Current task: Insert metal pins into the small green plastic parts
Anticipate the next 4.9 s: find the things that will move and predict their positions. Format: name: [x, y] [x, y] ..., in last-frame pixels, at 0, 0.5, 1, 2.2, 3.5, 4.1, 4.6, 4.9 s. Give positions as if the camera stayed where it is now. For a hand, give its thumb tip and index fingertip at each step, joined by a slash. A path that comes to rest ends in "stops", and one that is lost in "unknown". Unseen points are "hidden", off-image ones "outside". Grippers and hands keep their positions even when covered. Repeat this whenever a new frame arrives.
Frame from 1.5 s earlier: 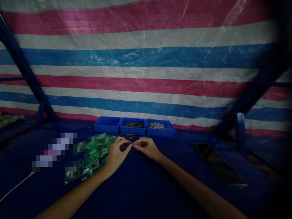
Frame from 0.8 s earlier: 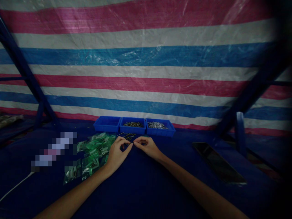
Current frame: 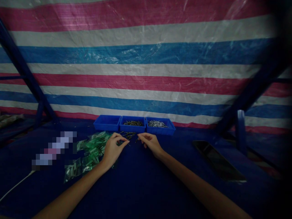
thin metal pin: hidden hidden hidden [129, 143] [131, 141] [136, 136] [136, 134] hidden
right hand: [139, 135]/[137, 137] [138, 136]/[137, 138] [140, 131]/[138, 124] [135, 143]/[132, 141] [135, 141]/[133, 141] [138, 137]/[136, 136] [138, 133]/[138, 134] [140, 129]/[137, 125]

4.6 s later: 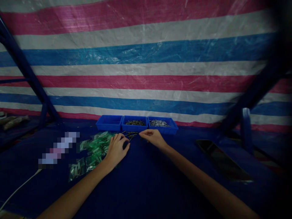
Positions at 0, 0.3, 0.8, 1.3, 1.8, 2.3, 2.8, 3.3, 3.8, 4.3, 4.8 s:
thin metal pin: hidden hidden hidden [134, 142] [137, 136] [133, 139] [134, 139] [134, 139] [135, 137] [139, 133] hidden
right hand: [140, 133]/[140, 134] [142, 129]/[139, 124] [139, 141]/[135, 139] [138, 142]/[136, 142] [140, 136]/[138, 137] [136, 139]/[135, 139] [136, 139]/[134, 140] [137, 138]/[136, 140] [137, 136]/[136, 136] [141, 134]/[140, 133] [142, 128]/[141, 125]

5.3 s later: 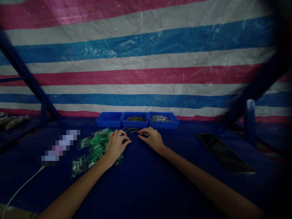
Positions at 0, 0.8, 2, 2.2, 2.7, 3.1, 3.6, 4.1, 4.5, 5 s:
thin metal pin: hidden hidden [135, 137] [135, 137] [135, 137] [135, 135] [134, 136] [134, 137] [137, 131] [143, 126]
left hand: [131, 141]/[130, 141] [134, 143]/[132, 143] [132, 139]/[135, 137] [133, 139]/[136, 136] [134, 137]/[135, 137] [133, 135]/[133, 136] [133, 136]/[133, 136] [132, 136]/[133, 136] [132, 138]/[131, 132] [131, 136]/[133, 136]
right hand: [140, 136]/[138, 133] [139, 136]/[138, 135] [138, 138]/[134, 133] [138, 138]/[135, 136] [137, 139]/[135, 137] [138, 137]/[137, 136] [138, 136]/[136, 136] [137, 139]/[135, 138] [140, 131]/[139, 131] [144, 125]/[143, 125]

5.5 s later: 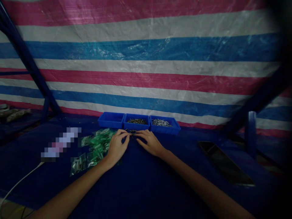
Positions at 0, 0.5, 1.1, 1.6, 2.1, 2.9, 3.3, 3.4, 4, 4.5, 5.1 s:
thin metal pin: hidden hidden hidden hidden [137, 135] [136, 140] [137, 141] [136, 139] [136, 142] [136, 140] [142, 129]
left hand: [129, 135]/[133, 135] [136, 144]/[138, 144] [137, 144]/[134, 145] [138, 145]/[139, 146] [136, 141]/[133, 137] [135, 139]/[136, 137] [135, 140]/[135, 139] [134, 140]/[135, 139] [136, 144]/[136, 144] [135, 141]/[134, 141] [139, 146]/[140, 146]
right hand: [138, 139]/[134, 135] [138, 139]/[134, 137] [139, 139]/[134, 139] [142, 139]/[139, 137] [143, 137]/[140, 137] [139, 142]/[138, 141] [138, 142]/[137, 142] [139, 141]/[137, 140] [139, 141]/[135, 139] [139, 140]/[137, 139] [145, 129]/[142, 128]

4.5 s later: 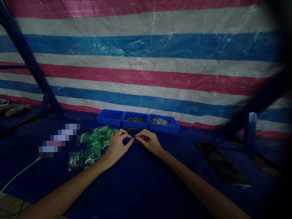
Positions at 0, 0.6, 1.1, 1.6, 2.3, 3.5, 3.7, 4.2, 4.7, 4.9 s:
thin metal pin: [135, 137] [141, 127] hidden hidden hidden hidden hidden hidden hidden hidden
thin metal pin: hidden hidden hidden hidden hidden [136, 134] [132, 131] [130, 131] [134, 133] [131, 134]
left hand: [133, 139]/[132, 139] [137, 144]/[138, 144] [135, 142]/[137, 143] [137, 146]/[130, 147] [133, 140]/[133, 139] [133, 137]/[132, 131] [130, 131]/[128, 131] [128, 129]/[127, 131] [130, 132]/[131, 133] [129, 130]/[130, 131]
right hand: [137, 138]/[135, 137] [143, 127]/[141, 126] [141, 133]/[136, 130] [138, 139]/[135, 138] [140, 139]/[136, 138] [139, 135]/[138, 134] [133, 133]/[132, 133] [132, 132]/[131, 134] [135, 133]/[135, 135] [131, 138]/[131, 135]

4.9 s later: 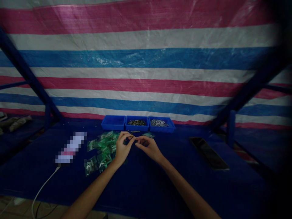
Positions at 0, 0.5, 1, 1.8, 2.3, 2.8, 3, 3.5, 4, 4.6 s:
left hand: [134, 137]/[134, 138] [135, 138]/[135, 139] [135, 139]/[136, 140] [131, 139]/[134, 139] [136, 144]/[133, 145] [135, 142]/[133, 144] [135, 142]/[134, 144] [135, 142]/[135, 145] [138, 143]/[138, 142] [133, 137]/[133, 137]
right hand: [136, 143]/[136, 140] [138, 140]/[137, 140] [139, 141]/[137, 141] [142, 130]/[139, 125] [142, 137]/[137, 137] [144, 137]/[140, 135] [143, 139]/[139, 137] [142, 141]/[139, 139] [140, 138]/[136, 134] [137, 139]/[136, 138]

